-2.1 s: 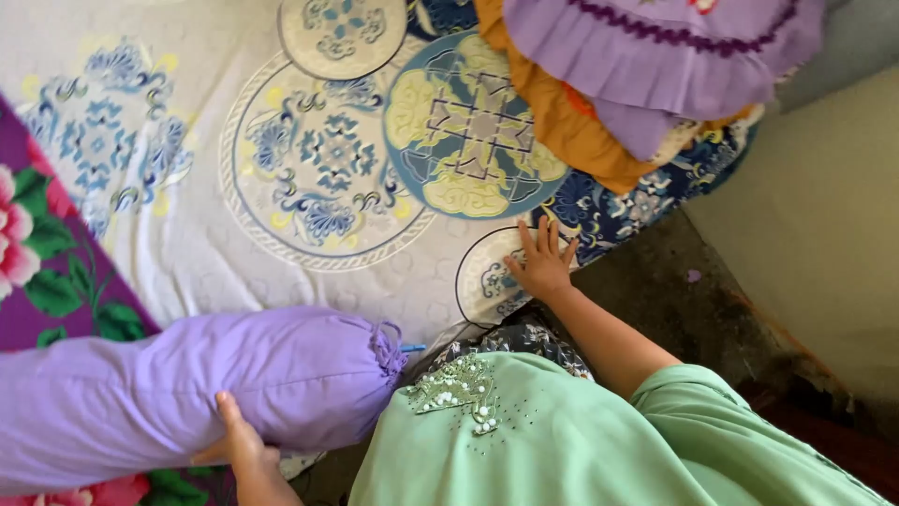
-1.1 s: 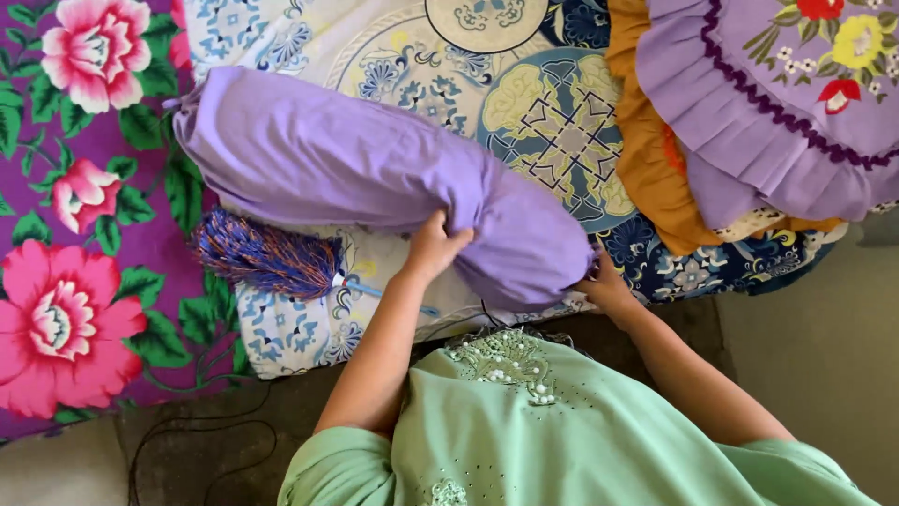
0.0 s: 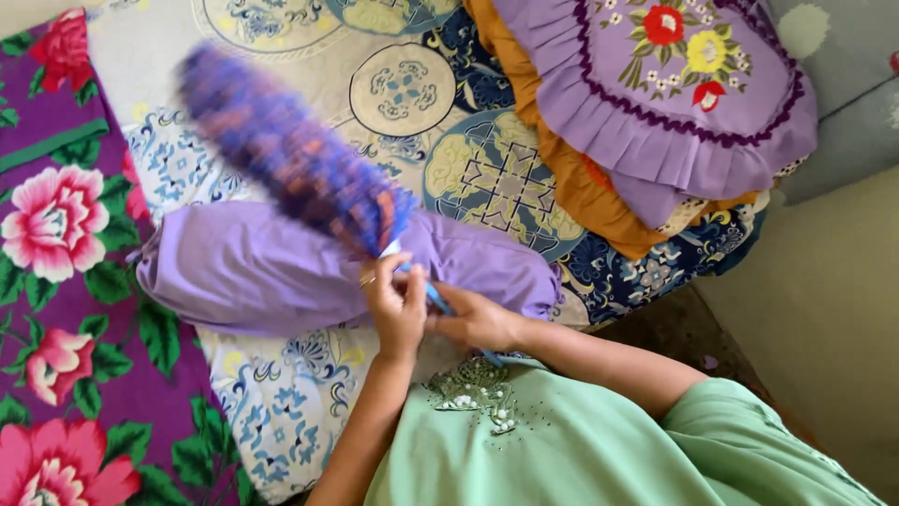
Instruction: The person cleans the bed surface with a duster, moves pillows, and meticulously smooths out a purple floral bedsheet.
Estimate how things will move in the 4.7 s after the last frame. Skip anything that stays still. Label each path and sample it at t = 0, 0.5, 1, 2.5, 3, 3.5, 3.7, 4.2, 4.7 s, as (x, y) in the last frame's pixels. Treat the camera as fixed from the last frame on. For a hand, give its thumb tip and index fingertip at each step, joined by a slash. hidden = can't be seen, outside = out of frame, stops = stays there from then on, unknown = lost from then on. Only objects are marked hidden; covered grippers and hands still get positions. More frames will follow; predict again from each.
lavender bolster pillow: (344, 274) (344, 274) (344, 274) (344, 274) (344, 274) (344, 274) (344, 274) (337, 259) (251, 9)
purple fluffy duster with blue handle: (316, 176) (488, 156) (450, 62) (370, 7) (322, 30) (285, 183) (393, 80) (380, 170) (506, 165)
left hand: (419, 270)/(413, 261) (340, 228)/(269, 263) (329, 213)/(255, 254) (332, 206)/(299, 257) (332, 169)/(297, 234) (322, 207)/(252, 254) (309, 253)/(253, 294) (298, 252)/(306, 258) outside/(213, 5)
right hand: (420, 320)/(410, 298) (517, 235)/(513, 234) (473, 126)/(466, 126) (381, 77)/(383, 80) (392, 102)/(390, 93) (380, 192)/(371, 188) (450, 156)/(447, 148) (461, 221)/(452, 208) (534, 233)/(530, 214)

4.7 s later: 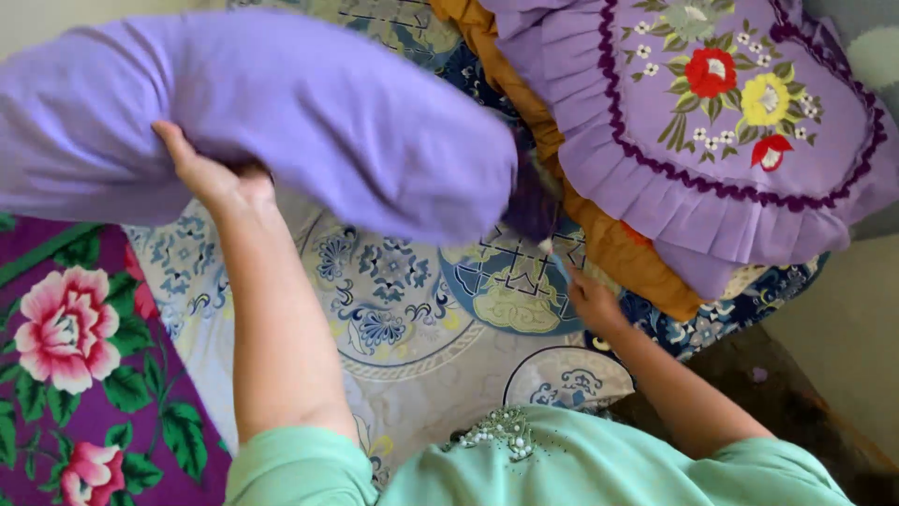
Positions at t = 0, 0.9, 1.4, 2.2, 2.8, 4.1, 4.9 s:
lavender bolster pillow: (239, 112) (328, 178) stops
purple fluffy duster with blue handle: (531, 204) (430, 231) (369, 270) (396, 472) (608, 406) (822, 385) (780, 308)
left hand: (164, 113)/(197, 106) (433, 462)/(399, 426) outside/(427, 483) outside/(422, 500) (491, 497)/(467, 483) (461, 473)/(432, 448) (445, 422)/(422, 458)
right hand: (570, 282)/(564, 260) (485, 312)/(478, 299) (446, 342)/(446, 334) (506, 502)/(502, 483) outside (765, 461)/(755, 454) (766, 412)/(751, 406)

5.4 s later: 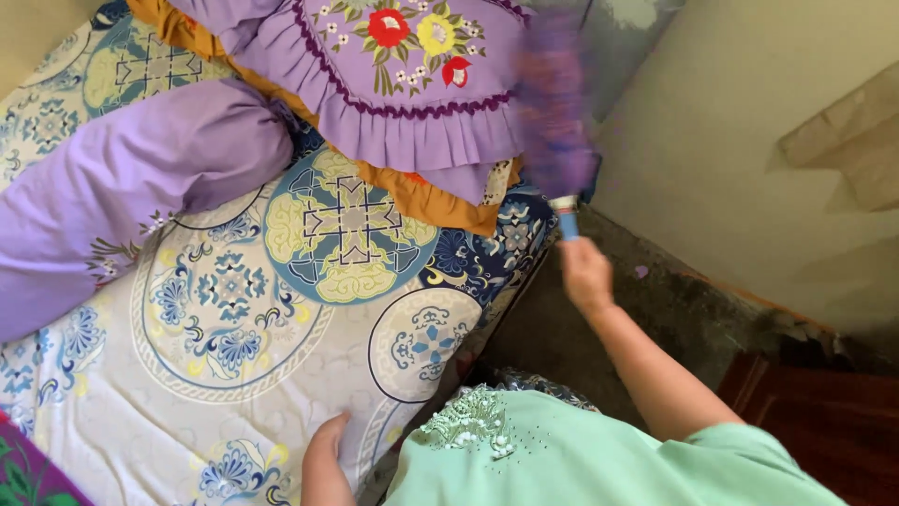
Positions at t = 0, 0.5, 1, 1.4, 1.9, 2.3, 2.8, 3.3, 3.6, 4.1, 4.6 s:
purple fluffy duster with blue handle: (556, 124) (404, 217) (353, 201) (242, 440) (206, 378) (215, 353) (256, 315) (273, 338) (305, 377) (305, 378) (256, 341)
left hand: (351, 406)/(346, 423) (346, 420)/(332, 449) (317, 447)/(316, 459) outside outside (309, 505)/(284, 488) (304, 462)/(306, 462) (338, 488)/(338, 478) (361, 475)/(362, 465) (371, 498)/(366, 489) outside/(291, 496)
right hand: (571, 247)/(563, 253) (464, 289)/(457, 269) (430, 271)/(426, 255) (342, 428)/(332, 415) (306, 406)/(301, 390) (326, 371)/(332, 359) (354, 332)/(360, 323) (375, 367)/(368, 347) (405, 393)/(401, 371) (404, 390)/(410, 381) (350, 381)/(352, 372)

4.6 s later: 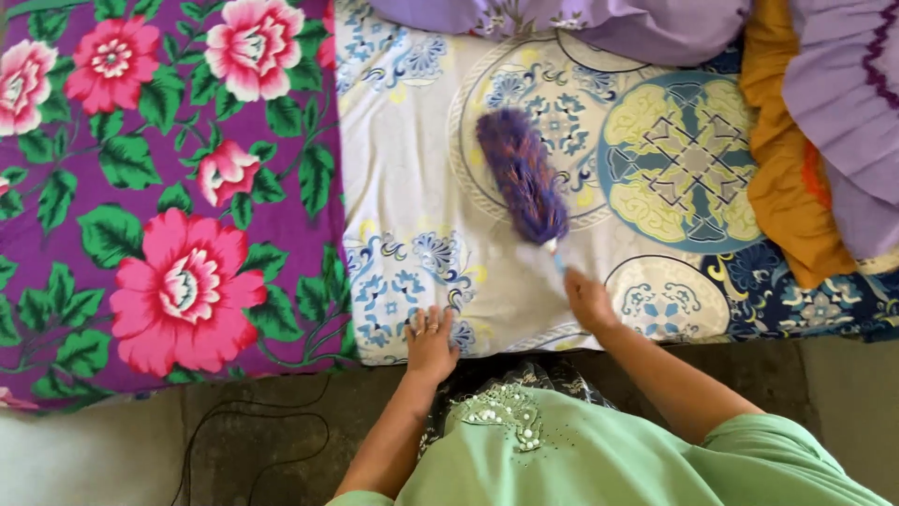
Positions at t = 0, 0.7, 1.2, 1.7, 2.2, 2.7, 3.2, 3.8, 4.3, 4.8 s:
purple fluffy duster with blue handle: (527, 186) (305, 167) (299, 325) (270, 343) (261, 160) (165, 234) outside (91, 80) (232, 98) (575, 271)
left hand: (456, 347)/(448, 311) (383, 350)/(379, 335) (302, 392)/(294, 388) (236, 376)/(189, 382) (124, 369)/(84, 397) (67, 243)/(21, 266) (180, 206)/(123, 219) (190, 209)/(134, 225) (184, 210)/(142, 233) (158, 219)/(102, 220)
right hand: (564, 282)/(563, 276) (373, 243)/(379, 239) (391, 343)/(392, 333) (365, 348)/(366, 342) (310, 245)/(317, 242) (255, 264)/(260, 253) (298, 99)/(312, 90) (161, 130)/(165, 127) (291, 160)/(298, 157) (509, 303)/(517, 304)

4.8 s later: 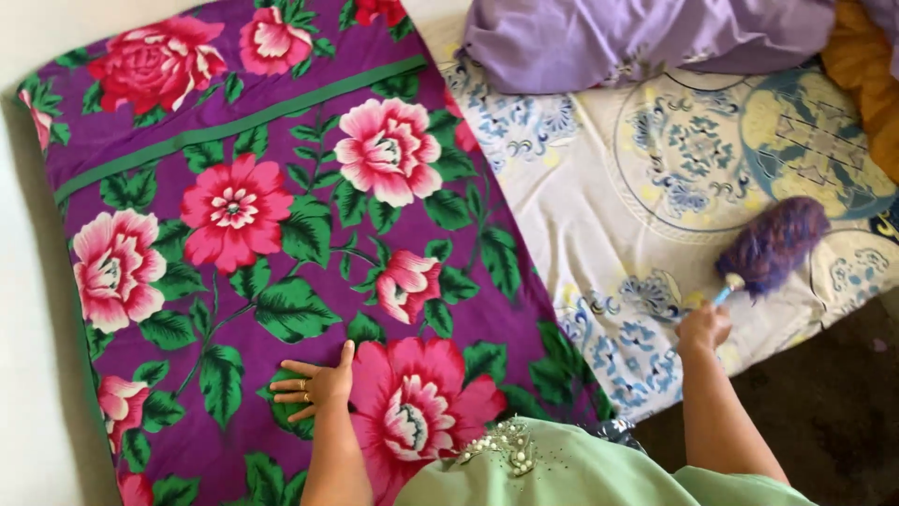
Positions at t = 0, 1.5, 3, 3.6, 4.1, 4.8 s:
purple fluffy duster with blue handle: (768, 250) (793, 264) (781, 220) (792, 235) (665, 238) outside
left hand: (351, 341)/(283, 364) (602, 428)/(576, 368) (628, 418)/(609, 368) (626, 413)/(609, 369) (668, 360)/(633, 320) (653, 353)/(601, 309)
right hand: (703, 302)/(707, 301) (786, 369)/(783, 370) (798, 311)/(788, 317) (783, 337)/(780, 349) (746, 324)/(731, 318) outside

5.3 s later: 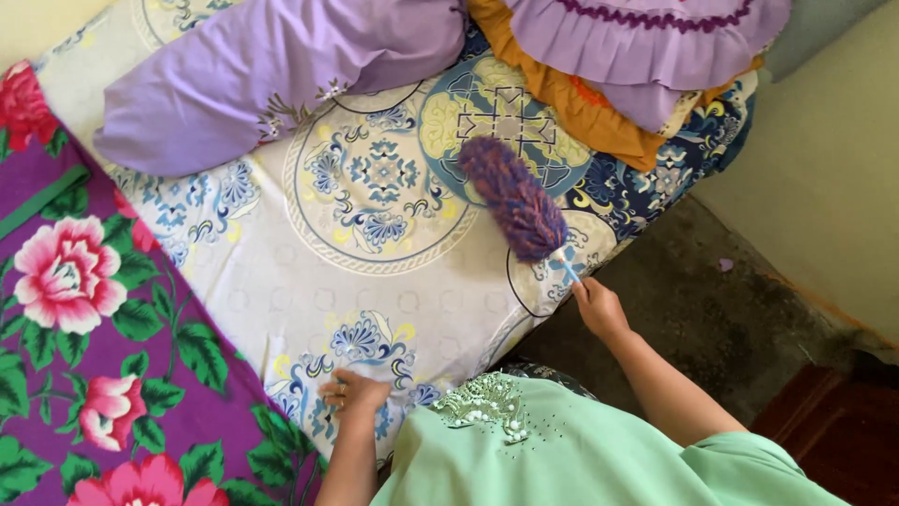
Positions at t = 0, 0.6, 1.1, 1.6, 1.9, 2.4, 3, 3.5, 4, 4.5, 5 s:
lavender bolster pillow: (288, 73) (288, 73) (288, 73) (287, 92) (286, 75) (278, 238) (251, 233) (242, 208) stops
purple fluffy duster with blue handle: (520, 208) (476, 173) (501, 136) (504, 151) (504, 149) (500, 141) (379, 73) (275, 1) outside outside outside
left hand: (396, 384)/(332, 374) (386, 337)/(358, 328) (400, 181)/(378, 186) (367, 72)/(385, 88) (356, 83)/(365, 90) (258, 316)/(262, 301) (279, 180)/(220, 179) (269, 175)/(216, 182) (272, 180)/(222, 188) (269, 181)/(218, 188) (262, 178)/(214, 187)
right hand: (573, 285)/(578, 300) (532, 257)/(543, 269) (544, 203)/(556, 218) (541, 200)/(556, 213) (540, 198)/(556, 214) (540, 196)/(556, 214) (454, 122)/(446, 127) (335, 53)/(315, 32) (236, 14)/outside (316, 15)/outside (401, 12)/outside

